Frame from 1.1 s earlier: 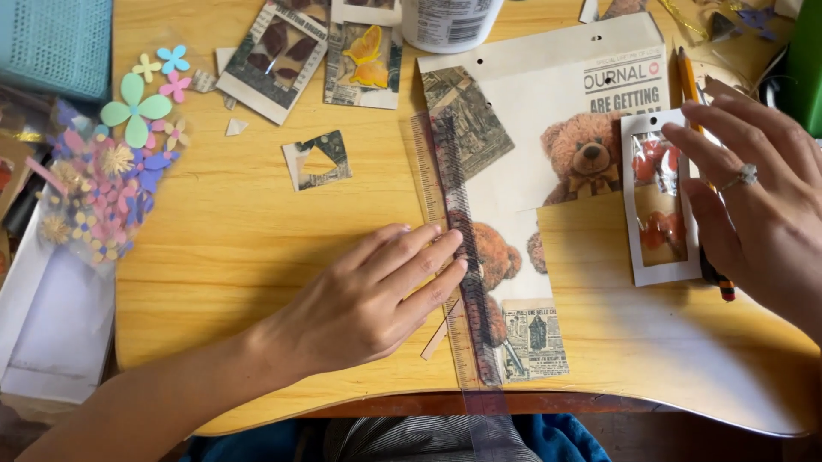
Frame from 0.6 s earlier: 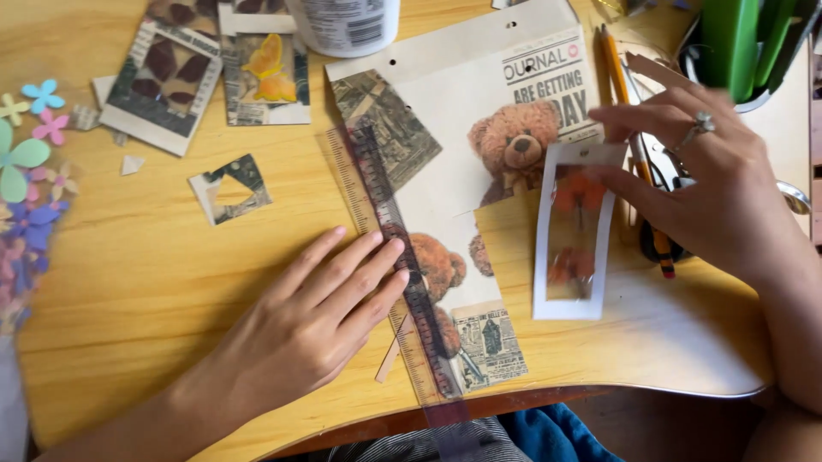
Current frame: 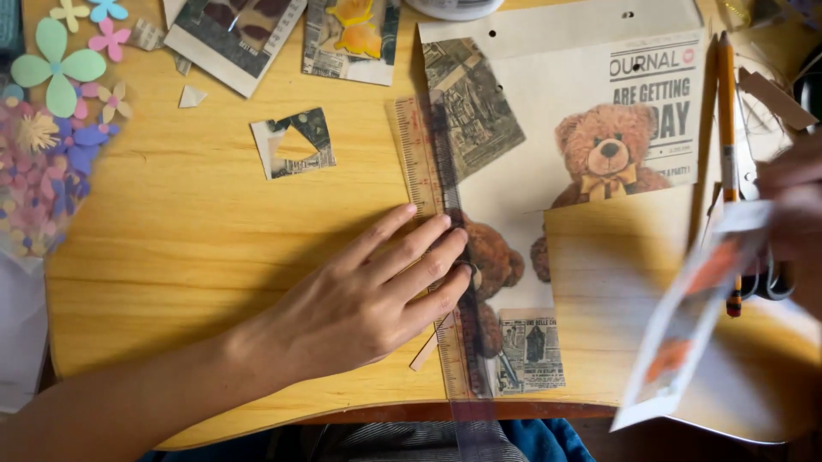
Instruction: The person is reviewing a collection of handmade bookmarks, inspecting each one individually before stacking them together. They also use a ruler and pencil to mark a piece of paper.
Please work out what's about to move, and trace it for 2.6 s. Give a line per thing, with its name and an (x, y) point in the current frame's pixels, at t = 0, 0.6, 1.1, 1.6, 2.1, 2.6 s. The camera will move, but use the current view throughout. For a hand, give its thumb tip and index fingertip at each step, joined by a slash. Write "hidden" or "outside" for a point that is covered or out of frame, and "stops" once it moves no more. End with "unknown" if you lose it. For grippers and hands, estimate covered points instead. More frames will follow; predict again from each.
white-framed bookmark with orange flowers: (691, 312) (531, 305) (520, 294) stops
clear plastic ruler: (450, 280) (450, 272) (440, 268) stops
left hand: (435, 291)/(460, 270) (482, 353)/(487, 323) (468, 346)/(466, 322) (470, 349)/(497, 317) stops
right hand: (745, 208)/(770, 225) (566, 366)/(542, 271) (535, 367)/(528, 267) stops

